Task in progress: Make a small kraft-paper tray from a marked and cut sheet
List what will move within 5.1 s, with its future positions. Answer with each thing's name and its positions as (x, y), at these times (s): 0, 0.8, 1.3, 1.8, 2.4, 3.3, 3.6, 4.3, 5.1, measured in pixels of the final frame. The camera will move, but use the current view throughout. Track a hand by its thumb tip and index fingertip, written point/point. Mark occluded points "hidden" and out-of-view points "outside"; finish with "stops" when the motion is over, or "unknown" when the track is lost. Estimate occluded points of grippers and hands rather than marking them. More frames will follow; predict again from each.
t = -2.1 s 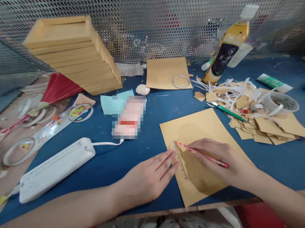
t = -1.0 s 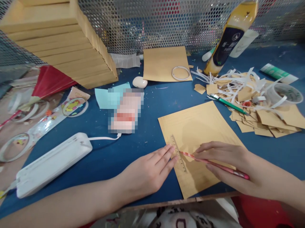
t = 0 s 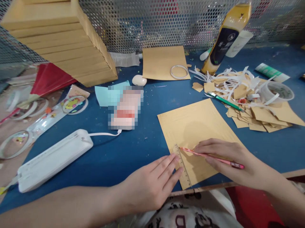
pink pencil: (213, 158) (212, 160) (224, 175) (213, 149) (204, 123) (189, 119) (189, 119) (189, 119) (214, 137)
clear plastic triangle ruler: (180, 167) (180, 167) (180, 166) (179, 167) (172, 136) (170, 126) stops
left hand: (170, 184)/(181, 170) (172, 186)/(183, 170) (172, 186)/(183, 171) (172, 182)/(182, 169) (164, 145)/(173, 139) (160, 135)/(171, 129) stops
right hand: (210, 162)/(193, 154) (210, 164)/(193, 155) (220, 179)/(199, 170) unknown

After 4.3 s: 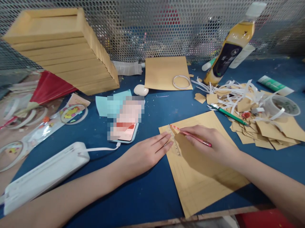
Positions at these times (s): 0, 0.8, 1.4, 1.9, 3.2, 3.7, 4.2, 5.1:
pink pencil: (192, 136) (221, 160) (209, 162) (209, 160) (241, 197) (225, 187) (224, 189) (224, 191)
clear plastic triangle ruler: (173, 141) (171, 142) (178, 166) (181, 169) (180, 168) (187, 189) (188, 193) (189, 192)
left hand: (162, 150)/(172, 144) (162, 151)/(171, 144) (170, 179)/(179, 168) (172, 182)/(181, 171) (172, 181)/(180, 170) (178, 212)/(188, 193) (180, 216)/(190, 196) (180, 216)/(190, 196)
right hand: (189, 137)/(179, 132) (213, 165)/(198, 159) (206, 164)/(193, 157) (206, 163)/(191, 156) (234, 202)/(214, 194) (220, 190)/(203, 181) (221, 194)/(202, 183) (222, 196)/(203, 185)

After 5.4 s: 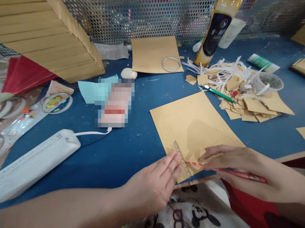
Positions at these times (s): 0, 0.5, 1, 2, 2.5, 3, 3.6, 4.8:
pink pencil: (226, 172) (251, 164) (262, 114) (253, 106) (247, 97) (232, 98) (222, 136) (222, 137)
clear plastic triangle ruler: (179, 161) (174, 158) (155, 119) (147, 94) stops
pencil-marked kraft paper sheet: (192, 134) (192, 134) (192, 134) (192, 134) (192, 121) (187, 114) stops
left hand: (173, 182)/(182, 167) (168, 178)/(178, 163) (145, 128)/(156, 118) (158, 136)/(159, 113) (161, 138)/(167, 123) (178, 190)/(193, 186) (169, 181)/(181, 172) (169, 177)/(181, 170)
right hand: (223, 176)/(201, 168) (247, 166)/(231, 160) (236, 117)/(238, 115) (232, 107)/(229, 98) (223, 101)/(227, 85) (214, 93)/(218, 89) (187, 136)/(201, 138) (190, 136)/(202, 141)

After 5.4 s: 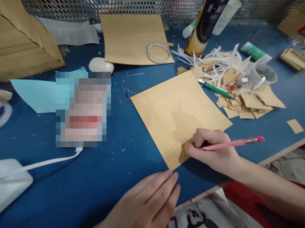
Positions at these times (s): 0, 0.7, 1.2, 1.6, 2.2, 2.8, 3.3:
pink pencil: (226, 145) (224, 143) (224, 141) (223, 141) (227, 136) (198, 125) (198, 124)
left hand: (169, 207)/(180, 189) (169, 208)/(181, 189) (169, 211)/(182, 189) (170, 216)/(182, 190) (166, 208)/(180, 190) (172, 213)/(181, 188) (171, 213)/(182, 188)
right hand: (188, 144)/(203, 150) (188, 144)/(202, 149) (189, 145)/(204, 150) (188, 146)/(204, 151) (183, 147)/(205, 146) (176, 142)/(193, 139) (175, 143)/(192, 140)

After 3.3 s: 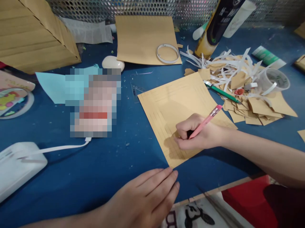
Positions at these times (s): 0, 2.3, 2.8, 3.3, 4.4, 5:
pink pencil: (202, 125) (236, 172) (236, 174) (236, 175) (236, 179) (270, 122)
left hand: (168, 209)/(181, 187) (171, 205)/(180, 186) (165, 203)/(179, 187) (161, 221)/(178, 199) (164, 202)/(178, 189) (168, 204)/(179, 188)
right hand: (178, 142)/(195, 140) (198, 159)/(211, 167) (197, 158)/(210, 168) (196, 160)/(211, 169) (196, 168)/(209, 176) (242, 112)/(235, 106)

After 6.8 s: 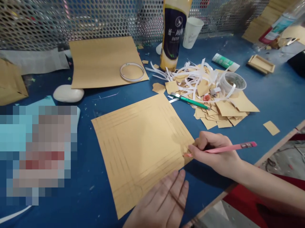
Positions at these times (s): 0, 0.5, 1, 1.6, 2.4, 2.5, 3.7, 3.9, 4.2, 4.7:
pink pencil: (220, 149) (220, 149) (221, 149) (221, 147) (224, 151) (223, 152) (223, 149) (223, 148) (223, 148) (228, 145)
left hand: (182, 210)/(188, 186) (189, 217)/(188, 186) (190, 216)/(188, 183) (188, 216)/(189, 184) (189, 218)/(189, 183) (189, 217)/(188, 184) (190, 219)/(188, 184) (189, 217)/(188, 185) (189, 216)/(188, 184) (189, 219)/(188, 185)

